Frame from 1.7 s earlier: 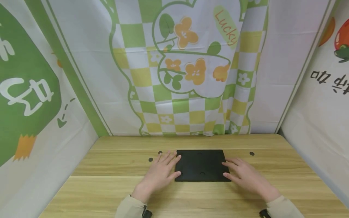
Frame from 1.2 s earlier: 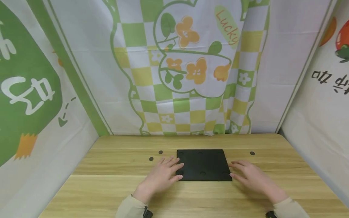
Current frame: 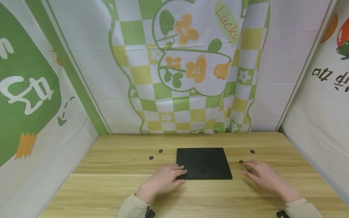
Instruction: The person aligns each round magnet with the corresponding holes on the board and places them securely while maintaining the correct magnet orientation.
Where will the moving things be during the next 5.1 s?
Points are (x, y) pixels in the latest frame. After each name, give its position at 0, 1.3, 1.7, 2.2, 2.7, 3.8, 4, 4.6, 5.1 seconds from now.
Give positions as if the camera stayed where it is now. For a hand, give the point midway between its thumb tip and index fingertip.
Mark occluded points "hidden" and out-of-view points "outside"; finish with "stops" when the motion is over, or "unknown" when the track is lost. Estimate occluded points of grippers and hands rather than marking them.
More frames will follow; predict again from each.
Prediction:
right hand: (235, 166) (241, 165) (240, 167) (242, 168) stops

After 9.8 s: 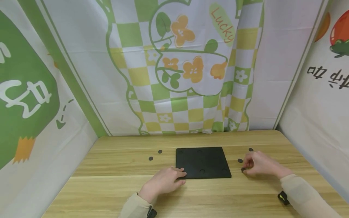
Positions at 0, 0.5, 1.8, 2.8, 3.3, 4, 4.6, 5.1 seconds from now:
round dark gray magnet: (243, 169) (240, 168) (232, 168) (229, 169) (227, 170) stops
right hand: (237, 168) (235, 167) (227, 167) (222, 168) (220, 168) stops

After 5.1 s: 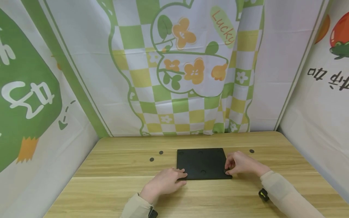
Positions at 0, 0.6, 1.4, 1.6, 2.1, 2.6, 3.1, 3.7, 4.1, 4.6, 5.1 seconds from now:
right hand: (220, 170) (220, 170) (220, 170) (220, 170) (220, 170) (220, 169) (222, 168) (227, 166) (230, 165) (233, 162) (234, 161)

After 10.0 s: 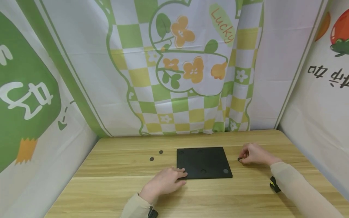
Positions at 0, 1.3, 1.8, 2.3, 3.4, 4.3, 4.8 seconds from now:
round dark gray magnet: (239, 159) (233, 155) (232, 154) (229, 152) (224, 151) (221, 150) (221, 150)
right hand: (234, 158) (228, 155) (227, 154) (225, 152) (219, 150) (215, 150) (215, 150)

